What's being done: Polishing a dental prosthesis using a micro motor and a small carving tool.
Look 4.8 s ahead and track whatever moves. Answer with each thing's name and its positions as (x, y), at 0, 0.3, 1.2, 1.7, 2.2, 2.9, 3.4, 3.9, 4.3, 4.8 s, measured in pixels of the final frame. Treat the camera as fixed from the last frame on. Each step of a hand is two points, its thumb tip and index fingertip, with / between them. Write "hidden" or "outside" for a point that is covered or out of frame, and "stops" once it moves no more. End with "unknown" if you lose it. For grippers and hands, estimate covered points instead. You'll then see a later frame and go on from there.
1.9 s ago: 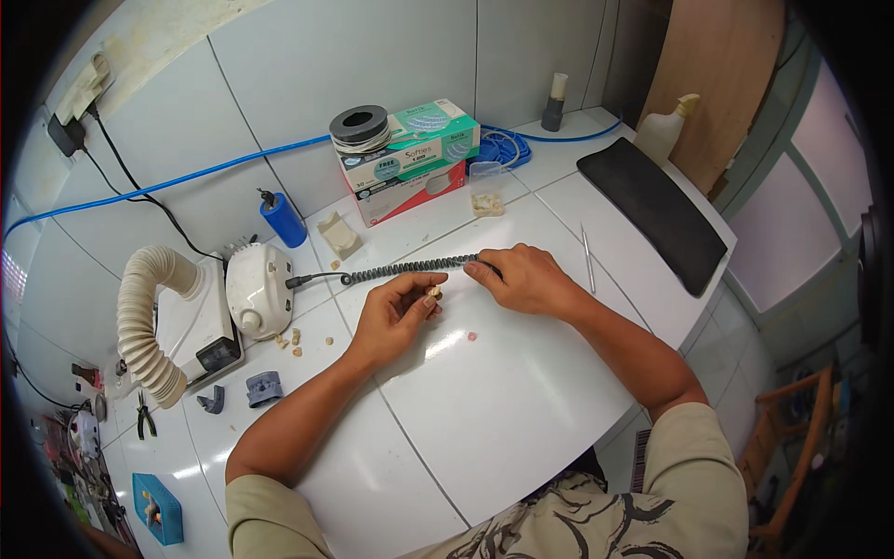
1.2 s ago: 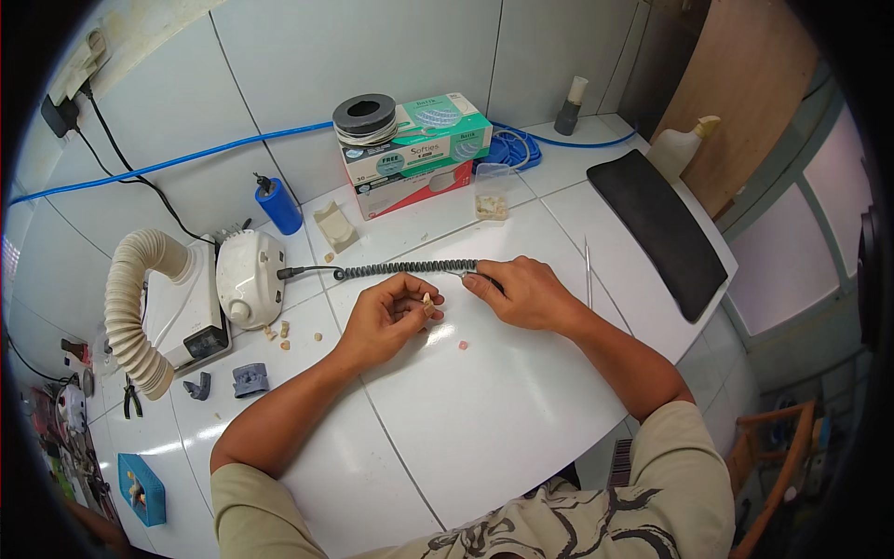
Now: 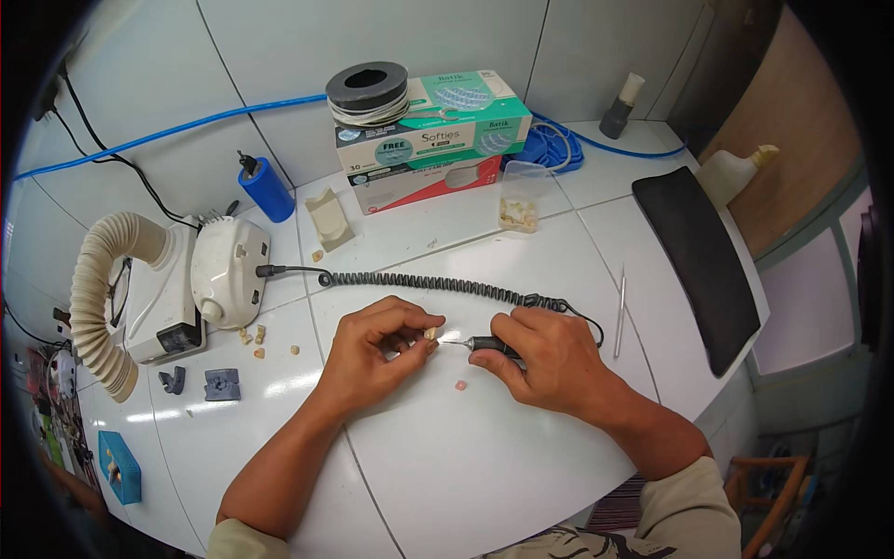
small ivory dental prosthesis: (432, 334) (440, 355) stops
left hand: (424, 345)/(437, 323) (435, 365)/(448, 343) (435, 366)/(443, 346) stops
right hand: (470, 362)/(503, 340) (475, 366)/(512, 352) stops

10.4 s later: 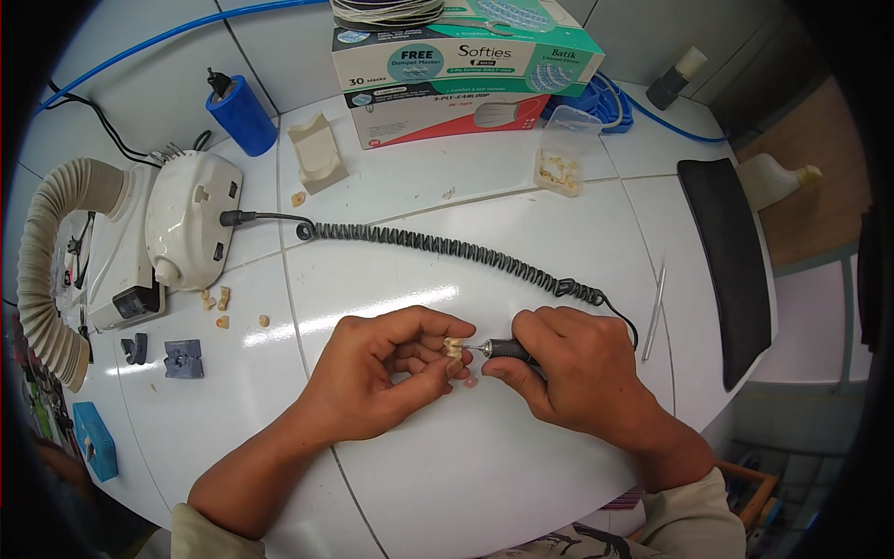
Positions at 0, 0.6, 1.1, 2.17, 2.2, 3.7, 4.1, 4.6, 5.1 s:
black micro motor handpiece: (521, 351) (518, 351) (521, 352) (541, 326) (544, 322) (555, 324) stops
small ivory dental prosthesis: (453, 348) (452, 348) (449, 347) (470, 293) (473, 288) (471, 310) stops
left hand: (447, 366)/(466, 335) (449, 362)/(464, 333) (445, 362)/(461, 334) (460, 316)/(480, 297) (462, 312)/(483, 292) (454, 322)/(482, 304) (456, 318)/(484, 300) stops
right hand: (482, 373)/(532, 352) (482, 373)/(527, 349) (484, 371)/(531, 351) (506, 336)/(543, 327) (509, 331)/(546, 326) (514, 331)/(559, 330) stops

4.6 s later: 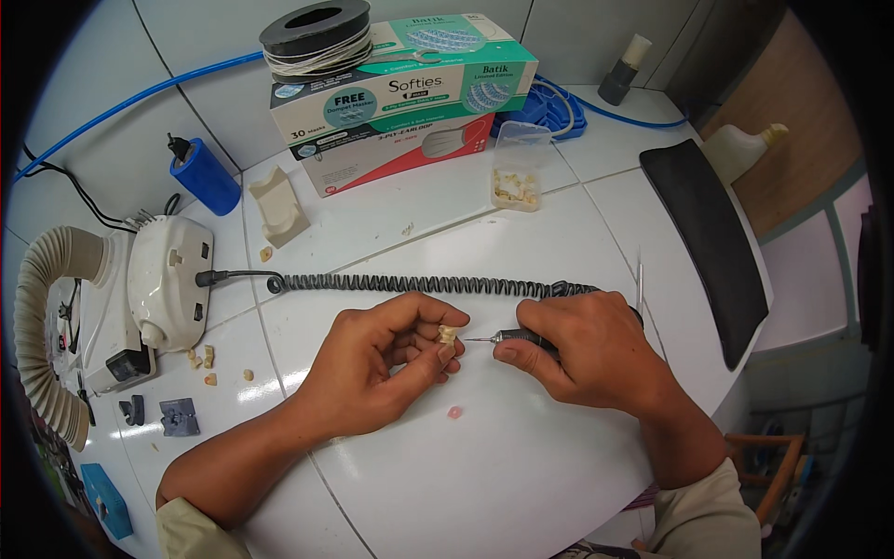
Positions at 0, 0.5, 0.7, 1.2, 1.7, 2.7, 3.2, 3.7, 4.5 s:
black micro motor handpiece: (536, 338) (537, 337) (538, 337) (547, 313) (533, 407) (493, 346) (513, 293) (526, 287) (524, 291)
small ivory dental prosthesis: (447, 335) (448, 336) (449, 337) (455, 339) (462, 364) (450, 489) hidden hidden hidden
left hand: (436, 350)/(458, 326) (436, 352)/(457, 324) (439, 352)/(459, 326) (444, 348)/(455, 330) (455, 375)/(449, 359) (410, 347)/(414, 341) (481, 535)/(529, 533) (439, 499)/(462, 455) (421, 446)/(441, 426)
right hand: (493, 353)/(541, 345) (493, 351)/(540, 345) (494, 351)/(540, 344) (494, 338)/(539, 329) (474, 391)/(481, 356) (498, 314)/(498, 313) (514, 295)/(507, 264) stops

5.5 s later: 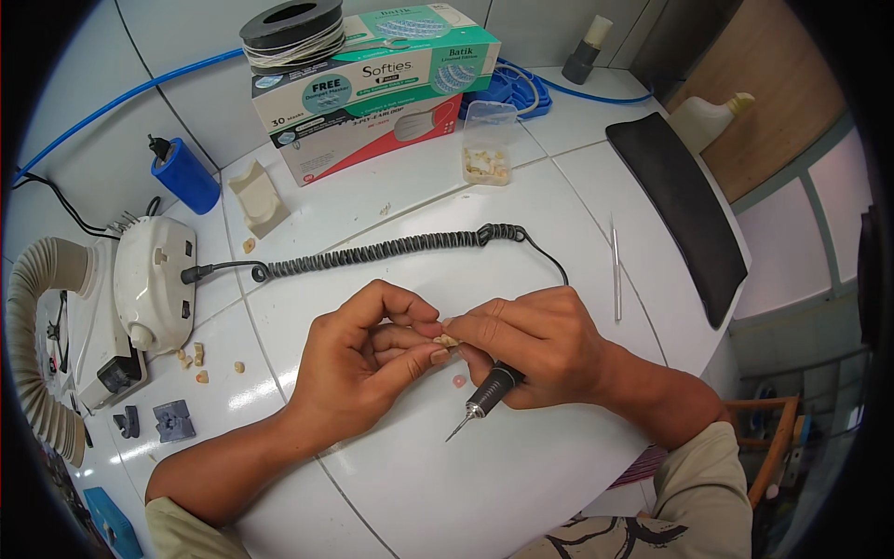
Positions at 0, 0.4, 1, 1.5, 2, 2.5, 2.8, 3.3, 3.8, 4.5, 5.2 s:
black micro motor handpiece: (503, 379) (500, 376) (503, 379) (500, 378) (501, 379) (501, 374) (498, 375) (494, 377) (497, 382) (523, 319) (482, 254)
small ivory dental prosthesis: (447, 340) (450, 344) (451, 348) (450, 349) (448, 342) (443, 341) (446, 345) (446, 348) (439, 348) (422, 324) (420, 319)
left hand: (433, 350)/(427, 316) (435, 357)/(429, 321) (439, 357)/(436, 347) (439, 358)/(437, 349) (437, 357)/(432, 344) (436, 357)/(430, 335) (439, 362)/(431, 336) (439, 361)/(429, 340) (431, 358)/(427, 338) (416, 336)/(437, 315) (419, 332)/(426, 313)
right hand: (475, 349)/(459, 332) (469, 349)/(456, 330) (461, 350)/(463, 336) (464, 351)/(467, 343) (466, 350)/(468, 345) (463, 344)/(459, 328) (466, 347)/(458, 332) (471, 353)/(455, 335) (473, 357)/(457, 342) (478, 297)/(482, 286) (478, 272)/(481, 246)

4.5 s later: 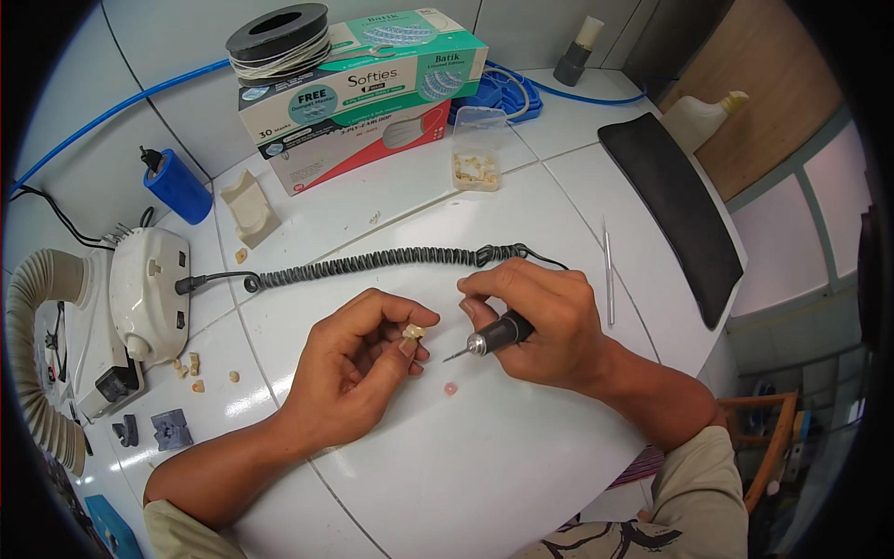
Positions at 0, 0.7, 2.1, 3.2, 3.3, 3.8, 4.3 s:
black micro motor handpiece: (514, 327) (474, 261) (498, 247) stops
small ivory dental prosthesis: (413, 333) (411, 327) (429, 325) (439, 325) (433, 324) (432, 334) (433, 341)
slim metal carving knife: (609, 273) (609, 273) (606, 234) (532, 297) (519, 302) (493, 351) (489, 353)
left hand: (408, 345)/(428, 323) (411, 340)/(418, 321) (424, 337)/(441, 321) (430, 336)/(449, 313) (428, 338)/(441, 311) (420, 351)/(436, 321) (420, 357)/(437, 328)
right hand: (469, 305)/(473, 294) (470, 278)/(473, 253) (605, 272)/(599, 231) (534, 306)/(518, 296) (527, 312)/(505, 304) (491, 359)/(482, 340) (483, 360)/(472, 342)

